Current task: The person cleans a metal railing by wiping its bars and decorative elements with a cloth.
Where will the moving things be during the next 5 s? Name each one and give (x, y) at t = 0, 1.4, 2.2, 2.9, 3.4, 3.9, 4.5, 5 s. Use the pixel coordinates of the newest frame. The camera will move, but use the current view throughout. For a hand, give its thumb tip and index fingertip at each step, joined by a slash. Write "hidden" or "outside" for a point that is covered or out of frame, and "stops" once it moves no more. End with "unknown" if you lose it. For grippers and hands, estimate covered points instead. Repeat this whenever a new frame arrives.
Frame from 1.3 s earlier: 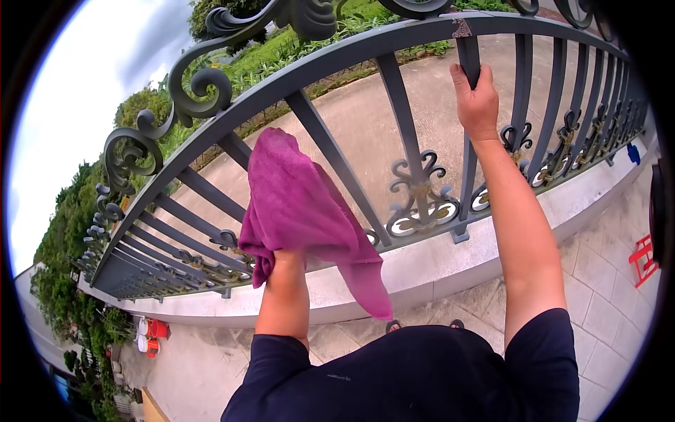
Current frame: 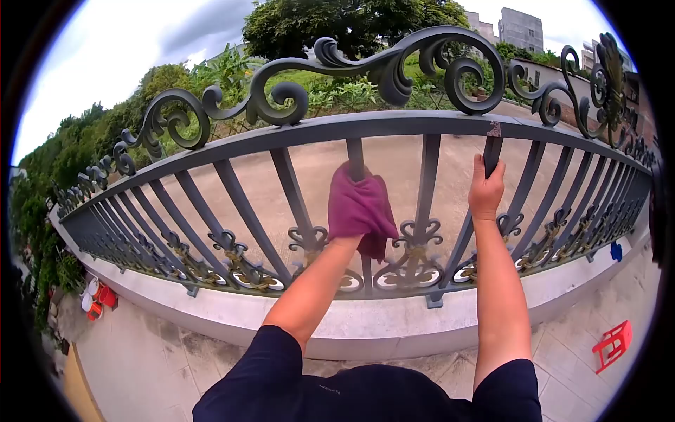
purple cleaning cloth: (359, 206) (347, 228) (368, 154) (371, 162) (392, 155) (426, 147) (326, 161) (392, 161)
left hand: (367, 176)/(366, 173) (372, 213)/(360, 196) (397, 151)/(389, 120) (398, 170)/(396, 133) (416, 170)/(424, 131) (459, 154)/(457, 131) (348, 157)/(348, 122) (417, 158)/(413, 130)

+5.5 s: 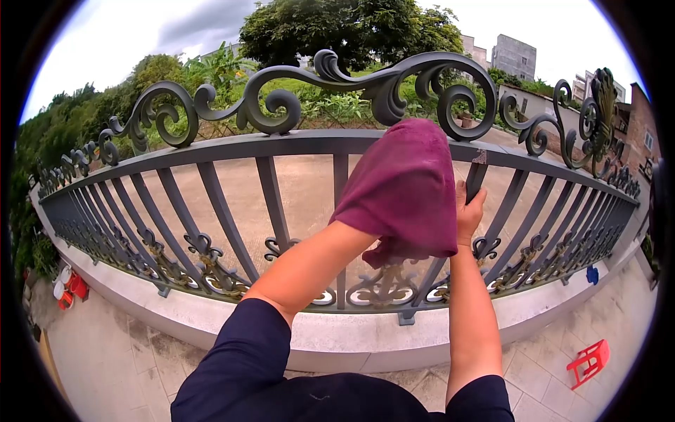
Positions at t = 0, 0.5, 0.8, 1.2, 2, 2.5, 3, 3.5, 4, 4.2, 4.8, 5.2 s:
purple cleaning cloth: (406, 190) (371, 181) (346, 184) (277, 191) (246, 187) (252, 184) (206, 192) (201, 199) (121, 194) (122, 192) (128, 190) (148, 204)
left hand: (433, 188)/(436, 154) (414, 180)/(415, 155) (383, 183)/(381, 154) (313, 185)/(301, 152) (271, 171)/(262, 141) (275, 174)/(267, 142) (255, 165)/(236, 149) (236, 182)/(223, 170) (139, 172)/(131, 165) (133, 165)/(129, 157) (131, 160)/(127, 162) (156, 176)/(152, 167)

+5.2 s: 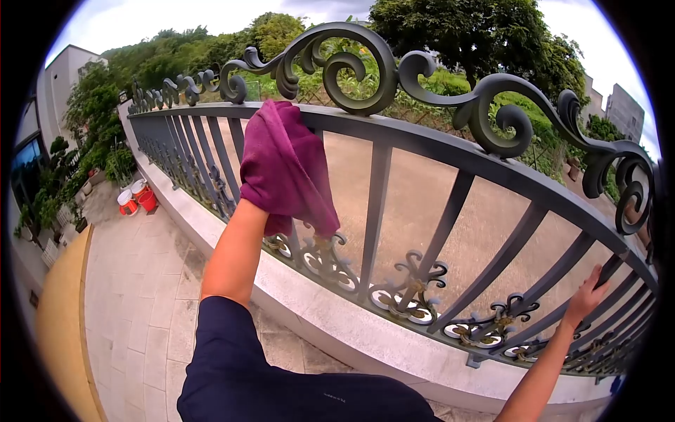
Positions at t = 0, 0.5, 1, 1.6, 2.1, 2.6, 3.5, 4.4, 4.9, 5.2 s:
purple cleaning cloth: (286, 167) (297, 152) (303, 171) (318, 168) (357, 173) (286, 157) (344, 230) (513, 241) (448, 315) (465, 338)
left hand: (308, 136)/(303, 123) (315, 130)/(314, 111) (314, 134)/(317, 108) (328, 148)/(328, 119) (400, 153)/(389, 136) (313, 125)/(307, 104) (371, 222)/(371, 200) (550, 220)/(547, 208) (477, 308)/(469, 300) (491, 335)/(483, 328)

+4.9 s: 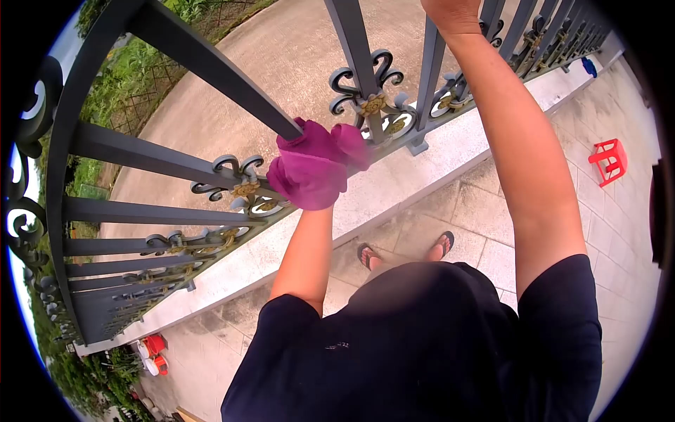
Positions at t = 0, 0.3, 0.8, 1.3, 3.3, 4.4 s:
purple cleaning cloth: (314, 164) (330, 190) (301, 192) (401, 173) outside (357, 10)
left hand: (333, 124)/(318, 127) (361, 150)/(339, 154) (352, 214)/(361, 130) (446, 190)/(445, 174) (183, 38)/(233, 31) (176, 48)/(229, 36)
right hand: outside outside (377, 197)/(388, 140) (445, 143)/(442, 144) outside (295, 8)/outside

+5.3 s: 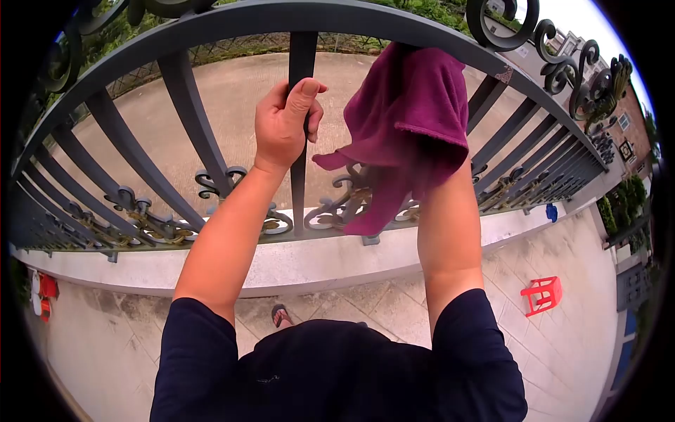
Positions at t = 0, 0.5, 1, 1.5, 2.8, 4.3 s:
purple cleaning cloth: (409, 124) (372, 174) (406, 125) (394, 108) (399, 123) hidden
left hand: (306, 79)/(323, 92) (306, 80)/(323, 90) (308, 82)/(322, 92) (306, 81)/(321, 89) outside unknown
right hand: (388, 79)/(396, 56) (369, 142)/(374, 131) (388, 88)/(389, 63) (384, 58)/(398, 44) (391, 52)/(388, 40) unknown

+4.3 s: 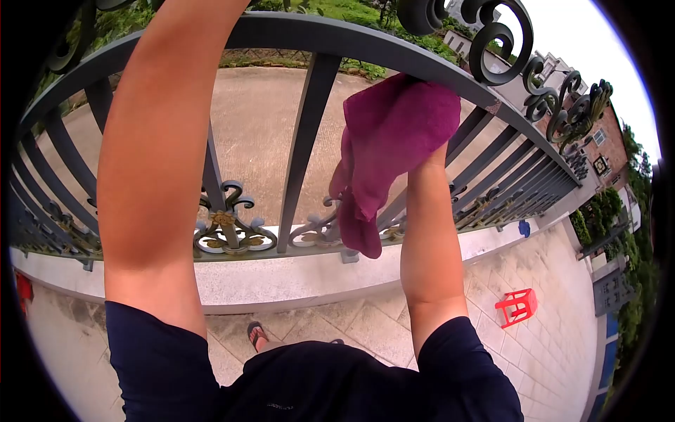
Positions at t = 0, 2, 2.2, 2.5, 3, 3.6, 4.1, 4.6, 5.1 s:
purple cleaning cloth: hidden (468, 196) (468, 151) (457, 143) (453, 135) (454, 137) (466, 137) (477, 150) (485, 137)

